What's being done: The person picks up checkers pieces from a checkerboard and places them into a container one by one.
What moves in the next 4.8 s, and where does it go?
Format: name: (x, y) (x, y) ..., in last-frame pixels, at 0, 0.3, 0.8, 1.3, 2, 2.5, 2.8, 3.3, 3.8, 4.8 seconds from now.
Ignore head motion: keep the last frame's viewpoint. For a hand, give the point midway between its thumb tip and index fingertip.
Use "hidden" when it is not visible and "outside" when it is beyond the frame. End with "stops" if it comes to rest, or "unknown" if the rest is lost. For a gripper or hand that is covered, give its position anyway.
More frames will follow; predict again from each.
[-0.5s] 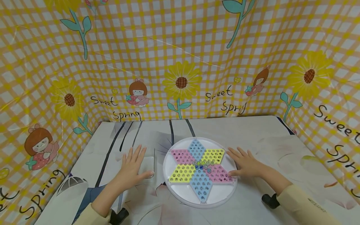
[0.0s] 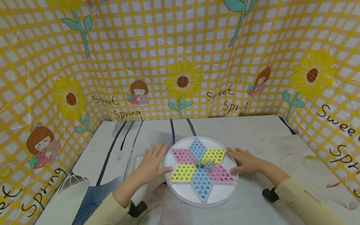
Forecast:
clear glass marble: (196, 162) (196, 162) (196, 162) (196, 162) (196, 162) (196, 162) (196, 161) (194, 160) (189, 155) (175, 144)
left hand: (180, 155) (187, 155) (193, 156) (202, 158) (204, 161) (205, 162) (204, 162) (203, 160) (200, 155) (186, 145)

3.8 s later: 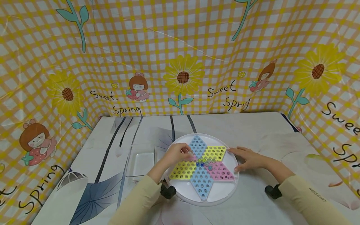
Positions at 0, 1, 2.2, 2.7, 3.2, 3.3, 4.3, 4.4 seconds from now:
clear glass marble: (190, 153) (175, 142) (150, 138) (141, 138) (135, 140) (135, 140) (136, 141) hidden
left hand: (200, 153) (187, 143) (161, 139) (152, 139) (147, 140) (146, 140) (147, 140) (150, 140)

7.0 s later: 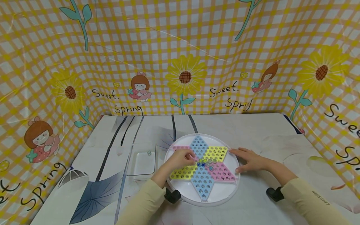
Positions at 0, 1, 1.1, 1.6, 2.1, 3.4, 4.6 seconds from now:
blue glass marble: (199, 164) (199, 163) (199, 163) (198, 163) (196, 160) (171, 146) (147, 143)
left hand: (205, 159) (207, 165) (207, 165) (207, 164) (204, 161) (182, 147) (159, 144)

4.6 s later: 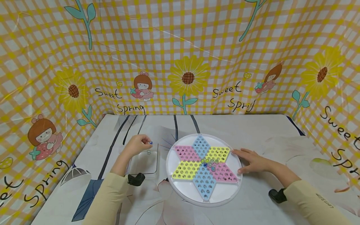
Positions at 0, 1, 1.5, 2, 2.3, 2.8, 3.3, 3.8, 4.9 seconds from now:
blue glass marble: (151, 142) (139, 145) (152, 155) stops
left hand: (161, 144) (150, 145) (149, 144) (154, 144) (160, 143) (173, 143) (184, 144) (193, 148) (210, 157)

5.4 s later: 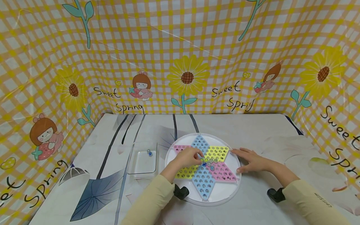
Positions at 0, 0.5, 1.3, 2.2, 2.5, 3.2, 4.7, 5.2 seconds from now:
yellow-green glass marble: (201, 159) (202, 160) (202, 160) (193, 155) (188, 151) (173, 145) (149, 141) (144, 143)
left hand: (211, 159) (211, 159) (211, 160) (202, 155) (196, 152) (184, 145) (161, 142) (155, 143)

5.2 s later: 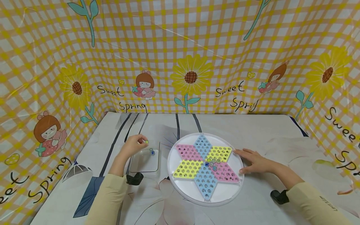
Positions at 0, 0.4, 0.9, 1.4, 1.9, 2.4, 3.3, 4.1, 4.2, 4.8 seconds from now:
yellow-green glass marble: (146, 142) (147, 151) stops
left hand: (158, 142) (154, 142) (157, 142) (171, 142) (183, 144) (196, 150) (214, 161) (216, 164) stops

